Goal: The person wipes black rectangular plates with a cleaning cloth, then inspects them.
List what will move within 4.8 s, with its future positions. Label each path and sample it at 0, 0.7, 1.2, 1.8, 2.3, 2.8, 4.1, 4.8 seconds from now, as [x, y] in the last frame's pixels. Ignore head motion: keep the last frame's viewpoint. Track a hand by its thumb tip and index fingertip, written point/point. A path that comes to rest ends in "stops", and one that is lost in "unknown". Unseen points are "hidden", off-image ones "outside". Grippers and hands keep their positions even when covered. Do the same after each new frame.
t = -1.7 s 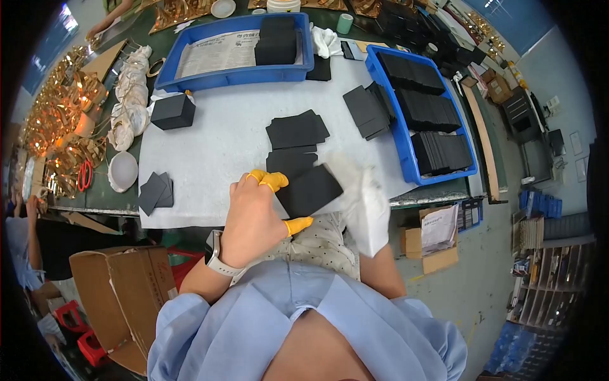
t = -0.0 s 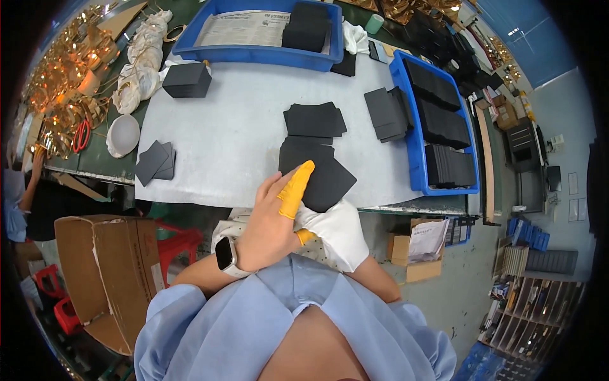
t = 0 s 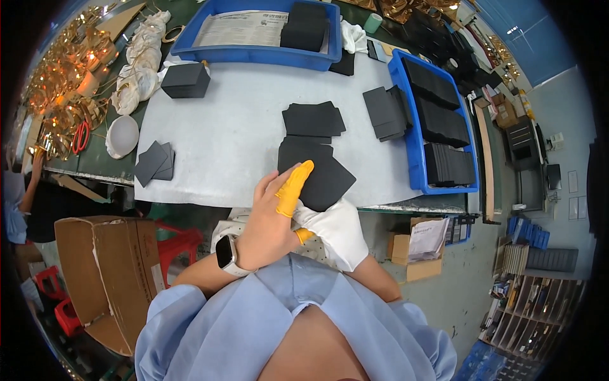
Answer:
black rectangular plate: [326, 184] [317, 210] [311, 203] [313, 198] [318, 214] [320, 119] [313, 118] [313, 118]
black rectangular plate: hidden hidden hidden hidden hidden [305, 157] [321, 195] [340, 162]
left hand: [304, 219]/[300, 164] [299, 238]/[295, 166] [297, 232]/[289, 161] [287, 225]/[282, 180] [288, 237]/[295, 191] [286, 187]/[277, 141] [307, 214]/[298, 171] [301, 219]/[273, 146]
right hand: [287, 204]/[292, 190] [365, 137]/[364, 130] [355, 153]/[370, 139] [376, 142]/[380, 133] [378, 172]/[353, 194] [332, 108]/[334, 106] [319, 165]/[320, 147] [333, 179]/[339, 146]

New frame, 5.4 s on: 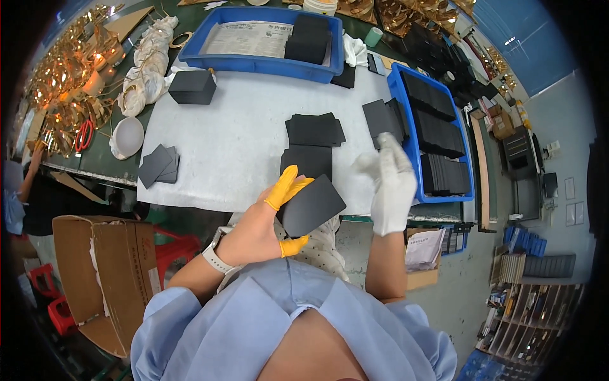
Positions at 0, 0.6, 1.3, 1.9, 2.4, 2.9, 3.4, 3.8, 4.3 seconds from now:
black rectangular plate: [313, 206] [318, 206] [316, 212] [314, 206] [281, 223] [288, 200] [290, 198] [297, 205] [292, 198]
left hand: [296, 233]/[291, 160] [290, 229]/[289, 184] [289, 239]/[285, 193] [287, 240]/[279, 189] [290, 246]/[286, 182] [267, 224]/[254, 181] [271, 224]/[254, 183] [275, 229]/[261, 188] [272, 222]/[254, 180]
right hand: [367, 146]/[370, 133] [372, 136]/[369, 129] [346, 149]/[343, 145] [346, 167]/[347, 155] [288, 211]/[282, 188] [302, 179]/[303, 169] [326, 162]/[342, 154] [341, 150]/[352, 124] [330, 164]/[332, 145]

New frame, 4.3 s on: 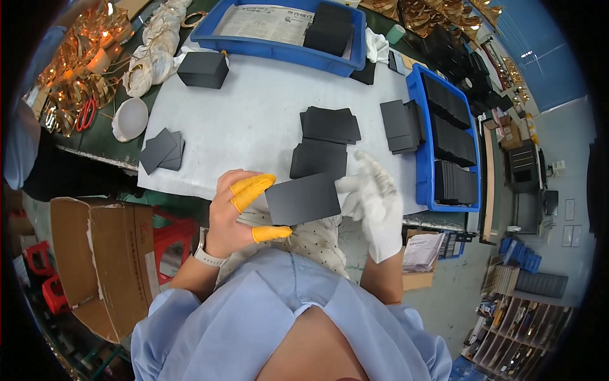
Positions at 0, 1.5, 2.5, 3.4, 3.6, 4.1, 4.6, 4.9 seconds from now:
black rectangular plate: [304, 199] [339, 122] hidden hidden hidden hidden hidden hidden
small pile of black plates: [329, 126] [329, 126] [316, 117] [340, 115] [337, 115] [338, 35] [312, 28] [317, 26]
left hand: [280, 223]/[265, 178] [295, 172]/[298, 139] [296, 119]/[285, 93] [316, 86]/[322, 84] [316, 90]/[323, 77] [285, 58]/[293, 56] [297, 66]/[298, 62] [300, 67]/[298, 60]
right hand: [348, 168]/[350, 147] [383, 159]/[391, 151] [313, 132]/[308, 100] [330, 111]/[337, 97] [326, 100]/[326, 96] [339, 42]/[351, 38] [302, 27]/[333, 16] [301, 23]/[348, 12]

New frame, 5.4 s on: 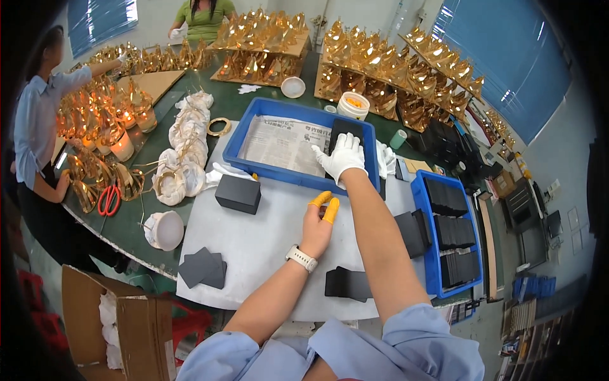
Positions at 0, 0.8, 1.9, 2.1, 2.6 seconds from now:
small pile of black plates: [340, 158] [322, 197] stops
left hand: [329, 199]/[323, 190] [318, 191]/[315, 185] unknown
right hand: [310, 145]/[339, 129] [327, 130]/[346, 113] [379, 327]/[383, 284] [420, 305]/[418, 279] [413, 307]/[414, 280]

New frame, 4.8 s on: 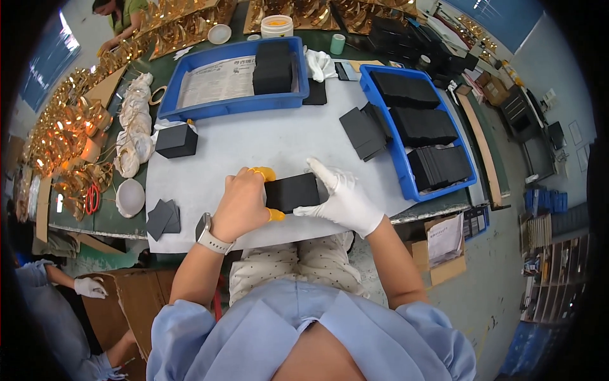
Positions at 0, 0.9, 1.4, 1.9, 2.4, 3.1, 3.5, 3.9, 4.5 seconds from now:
black rectangular plate: [291, 191] [295, 222] [297, 205] [287, 200] [292, 233] [279, 209] [281, 205] [297, 210] [284, 211]
stack of black plates: [292, 195] [264, 193] stops
left hand: [262, 203]/[260, 183] [282, 241]/[265, 204] [279, 238]/[251, 191] [293, 235]/[246, 183] [293, 254]/[254, 194] [274, 238]/[242, 196] [269, 236]/[241, 200] [279, 240]/[252, 202] [270, 247]/[244, 202]
right hand: [296, 206]/[307, 153] [292, 194]/[294, 187] [297, 183]/[303, 163] [261, 220]/[268, 187] [320, 154]/[329, 135] [279, 184]/[289, 167] [340, 157]/[357, 136] [305, 227]/[288, 206] [341, 173]/[328, 154]

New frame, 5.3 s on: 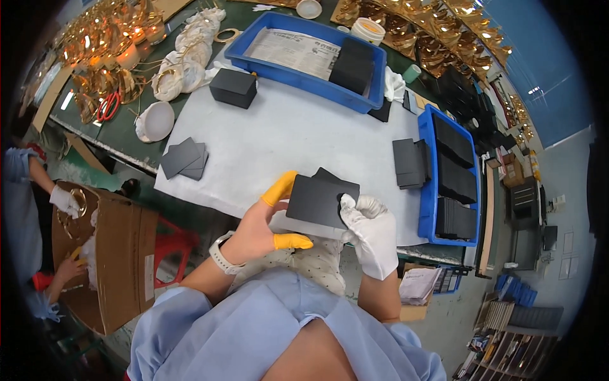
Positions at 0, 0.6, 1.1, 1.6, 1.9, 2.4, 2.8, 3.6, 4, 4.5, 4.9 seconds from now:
black rectangular plate: [322, 201] [312, 216] [310, 225] [309, 229] [310, 232] [310, 231] [309, 233] [310, 239] [314, 241] stops
left hand: [302, 239]/[290, 168] [302, 224]/[302, 183] [298, 235]/[306, 195] [298, 238]/[306, 200] [299, 242]/[308, 204] [300, 242]/[306, 200] [300, 243]/[306, 201] [296, 247]/[307, 210] [299, 250]/[310, 214] [303, 254]/[311, 214] [307, 253]/[311, 215]
right hand: [339, 199]/[340, 201] [336, 218]/[329, 212] [324, 219]/[317, 199] [324, 220]/[316, 201] [325, 214]/[319, 202] [351, 221]/[353, 232] [337, 230]/[327, 225] [324, 234]/[312, 206] [325, 216]/[321, 210] [324, 222]/[318, 219] [326, 225]/[317, 220]

